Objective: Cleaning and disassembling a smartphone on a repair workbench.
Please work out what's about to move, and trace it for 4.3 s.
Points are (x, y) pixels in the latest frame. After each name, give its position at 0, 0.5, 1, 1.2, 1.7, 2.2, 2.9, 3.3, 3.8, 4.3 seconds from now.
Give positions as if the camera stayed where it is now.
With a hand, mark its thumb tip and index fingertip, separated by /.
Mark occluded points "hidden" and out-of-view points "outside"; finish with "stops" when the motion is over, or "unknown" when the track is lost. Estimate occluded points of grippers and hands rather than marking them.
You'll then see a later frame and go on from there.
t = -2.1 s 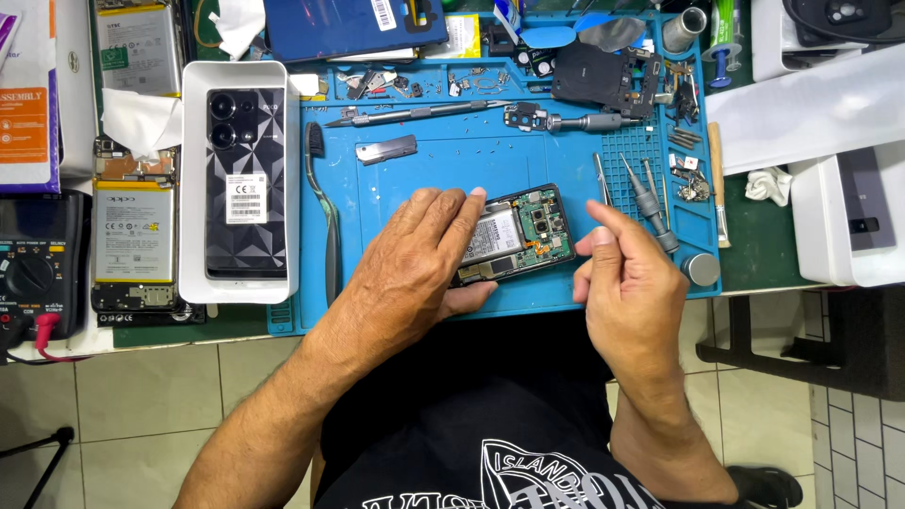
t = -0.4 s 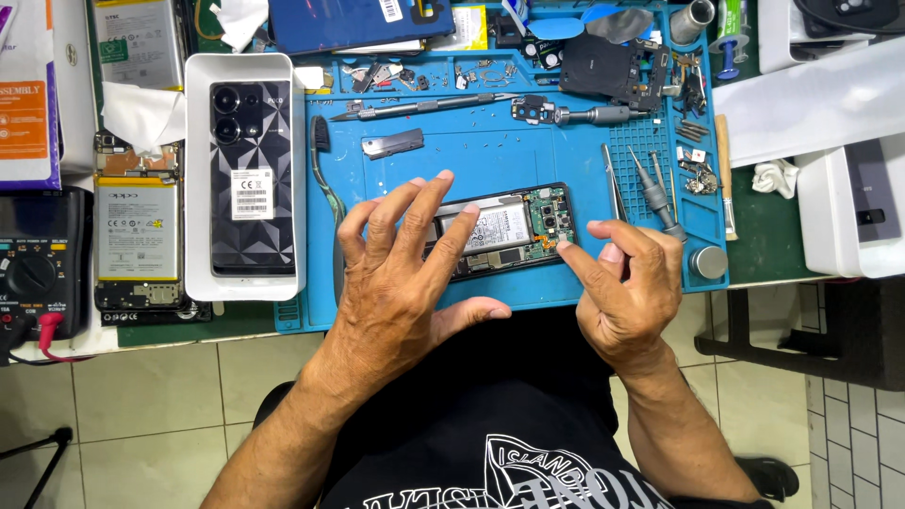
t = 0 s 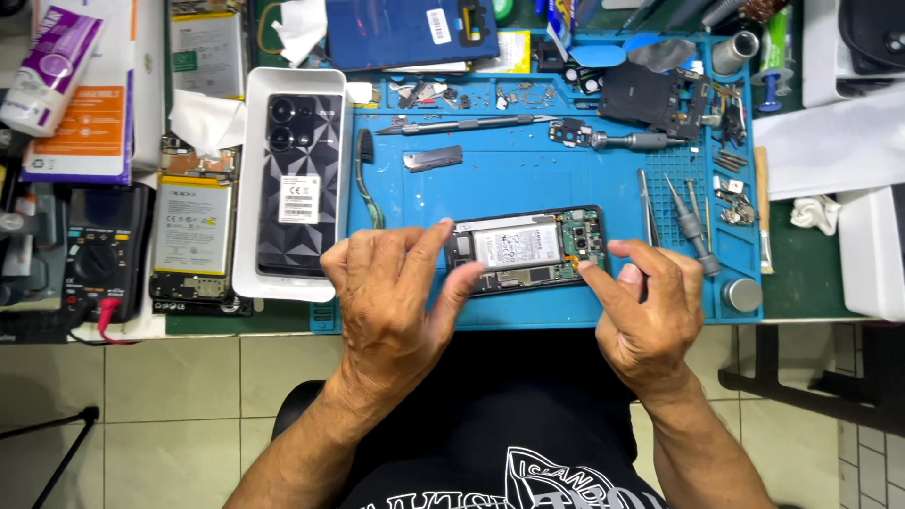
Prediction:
white cleaning cloth: (206, 122) (206, 122) (206, 122) (206, 122) (206, 122) (206, 122) (206, 122) (211, 119) (238, 126) (409, 239)
left hand: (479, 263)/(448, 225) (454, 242)/(462, 214) (504, 292)/(507, 204) (504, 290)/(508, 203) (475, 255)/(475, 218) (511, 285)/(495, 237) (378, 279)/(371, 262) (147, 159)/(155, 109) (179, 113)/(156, 104) (365, 254)/(363, 248)
right hand: (637, 266)/(583, 257) (638, 257)/(623, 246) (653, 211)/(649, 198) (645, 192)/(639, 178) (643, 144)/(627, 128) (597, 273)/(586, 244) (460, 303)/(447, 284) (409, 320)/(392, 310) (397, 305)/(378, 298) (411, 250)/(408, 173)

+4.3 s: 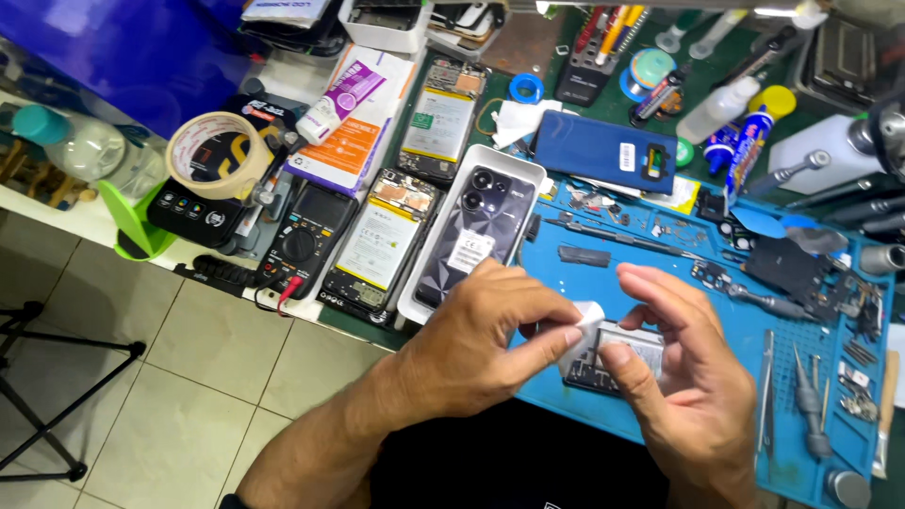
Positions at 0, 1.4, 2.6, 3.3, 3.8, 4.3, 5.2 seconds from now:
white cleaning cloth: (577, 325) (610, 407) (661, 389) (648, 400) (649, 407) (650, 416) (663, 405)
left hand: (579, 336)/(576, 329) (621, 420)/(624, 414) (688, 401)/(685, 392) (681, 410)/(678, 400) (679, 424)/(691, 403) (680, 428)/(676, 417) (689, 420)/(681, 413)
right hand: (612, 345)/(627, 282) (641, 412)/(630, 397) (697, 409)/(703, 381) (673, 414)/(670, 393) (677, 422)/(672, 405) (676, 427)/(671, 424) (688, 419)/(687, 411)

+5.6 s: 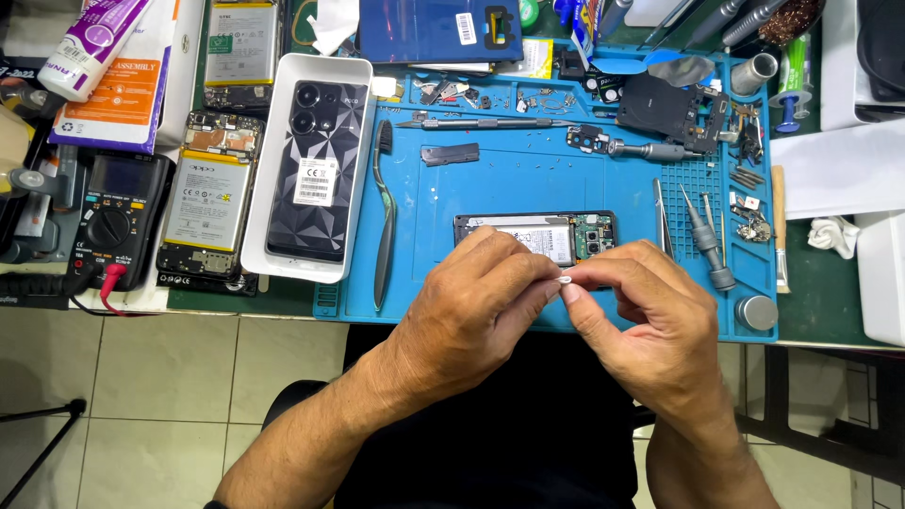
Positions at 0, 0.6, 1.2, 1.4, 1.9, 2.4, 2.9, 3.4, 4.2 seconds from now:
opened Samsung phone with exposed battery: (537, 245) (537, 245) (537, 245) (537, 245) (537, 245) (537, 245) (537, 245) (537, 245) (584, 224)
white cleaning cloth: (563, 280) (562, 278) (561, 265) (561, 266) (547, 290) (581, 301) (567, 239) (555, 184) (545, 154)
left hand: (557, 277)/(553, 277) (555, 271)/(551, 274) (544, 271)/(549, 275) (536, 282)/(552, 267) (573, 288)/(575, 268) (579, 298)/(576, 300) (535, 211)/(543, 216) (557, 190)/(549, 184) (534, 160)/(541, 162)
right hand: (567, 283)/(565, 280) (566, 280)/(565, 280) (567, 272)/(567, 265) (577, 269)/(562, 267) (587, 280)/(577, 286) (590, 301)/(578, 305) (606, 298)/(616, 183) (623, 296)/(642, 188) (657, 197)/(571, 160)

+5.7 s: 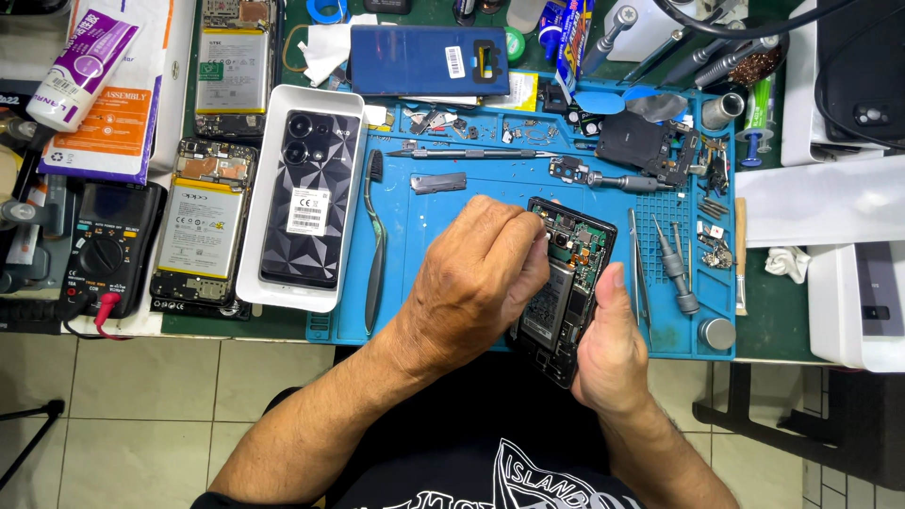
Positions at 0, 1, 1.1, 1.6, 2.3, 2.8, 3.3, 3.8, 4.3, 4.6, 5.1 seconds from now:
opened Samsung phone with exposed battery: (559, 290) (560, 293) (560, 293) (560, 292) (555, 291) (572, 285) (585, 281) (580, 292) (580, 292) (589, 292) (585, 303)
white cleaning cloth: hidden (513, 264) (513, 263) (511, 261) (499, 263) (474, 241) (481, 246) (489, 253) (489, 254) (487, 249) (496, 267)
left hand: (541, 232)/(543, 234) (536, 243)/(533, 247) (524, 237)/(517, 277) (534, 245)/(529, 253) (532, 249)/(524, 265) (488, 227)/(494, 227) (496, 233)/(494, 239) (516, 244)/(507, 236) (512, 247)/(514, 245) (505, 237)/(499, 242) (510, 250)/(512, 254)
right hand: (603, 267)/(594, 217) (600, 287)/(562, 322) (604, 287)/(591, 331) (595, 291)/(542, 225) (589, 294)/(548, 222) (648, 245)/(516, 260) (670, 257)/(531, 228) (642, 266)/(531, 250) (635, 262)/(529, 250) (645, 268)/(532, 242) (641, 278)/(531, 252)

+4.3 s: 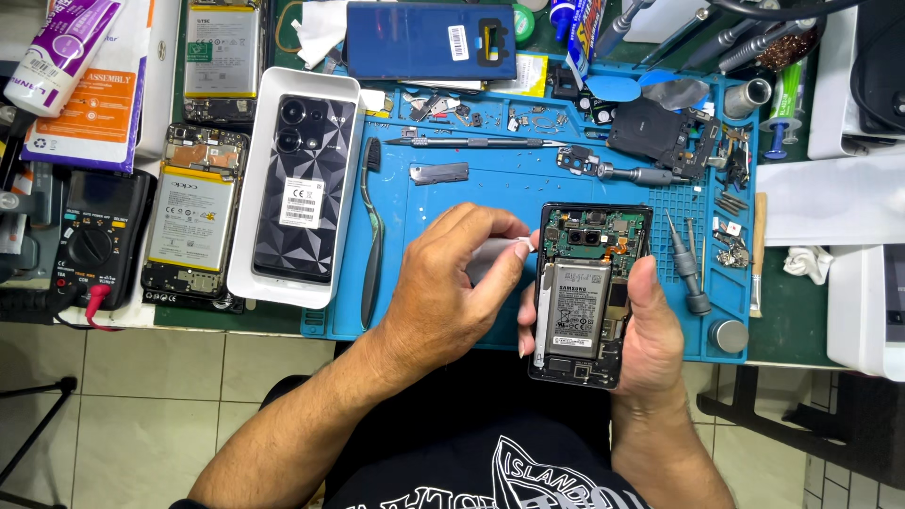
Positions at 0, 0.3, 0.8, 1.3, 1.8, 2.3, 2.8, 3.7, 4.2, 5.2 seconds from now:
opened Samsung phone with exposed battery: (588, 294) (598, 296) (593, 305) (588, 306) (586, 298) (575, 294) (570, 301) (558, 300) stops
white cleaning cloth: (492, 252) (491, 246) (499, 264) (491, 261) (492, 259) (539, 254) hidden hidden (523, 268) (515, 276)
left hand: (517, 245)/(519, 242) (509, 234)/(503, 239) (514, 248)/(516, 253) (514, 243)/(508, 248) (509, 250)/(509, 255) (533, 248)/(528, 251) (551, 236)/(541, 255) (535, 249)/(533, 278) (545, 256)/(535, 267) (543, 247)/(533, 292)
right hand: (649, 264)/(535, 246) (660, 274)/(538, 239) (655, 283)/(537, 249) (646, 285)/(529, 248) (661, 260)/(528, 244) (646, 251)/(539, 244) (620, 267)/(559, 235) (531, 291)/(528, 311) (599, 289)/(537, 235) (603, 283)/(547, 286)

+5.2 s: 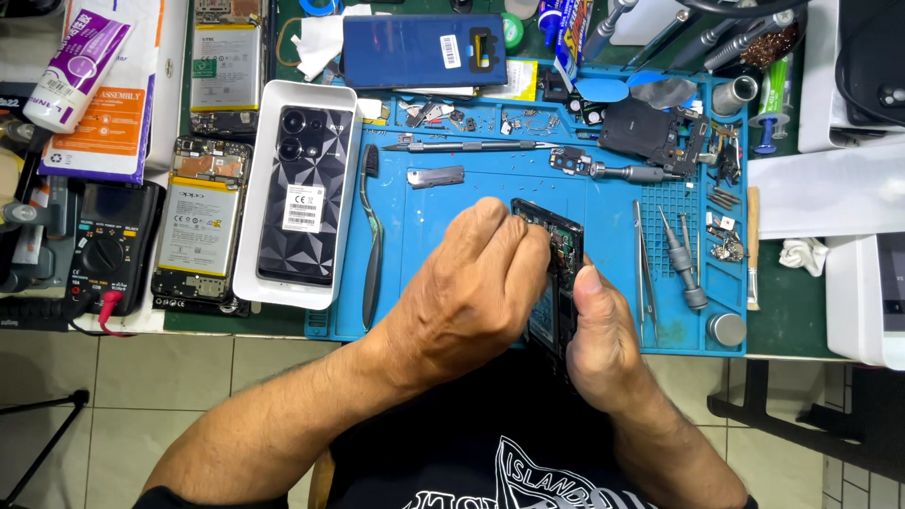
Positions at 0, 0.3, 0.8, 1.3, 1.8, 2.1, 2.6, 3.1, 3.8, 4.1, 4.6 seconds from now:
opened Samsung phone with exposed battery: (552, 288) (549, 291) (575, 275) (572, 260) (578, 246) (538, 247) (545, 259) (538, 251) stops
white cleaning cloth: (505, 272) (503, 274) (401, 180) (371, 163) (371, 186) stops
grey precision screwdriver with tapered tip: (680, 259) (680, 259) (680, 259) (680, 259) (680, 259) (680, 259) (682, 259) (668, 307) (603, 281) (569, 271) (568, 270)
left hand: (524, 239)/(518, 284) (530, 254)/(525, 268) (396, 179)/(398, 183) (401, 178)/(366, 186) (575, 324)/(522, 225) (525, 308)/(498, 201) (514, 305)/(529, 213) (483, 292)/(475, 206) (480, 294)/(448, 231) stops
right hand: (587, 274)/(535, 281) (584, 289)/(524, 233) (632, 227)/(541, 210) (632, 218)/(547, 197) (667, 247)/(551, 198) (703, 266)/(576, 221) (680, 277)/(705, 281) (689, 325)/(696, 305) (573, 295)/(610, 247) (540, 280)/(573, 233) (538, 278)/(569, 235)

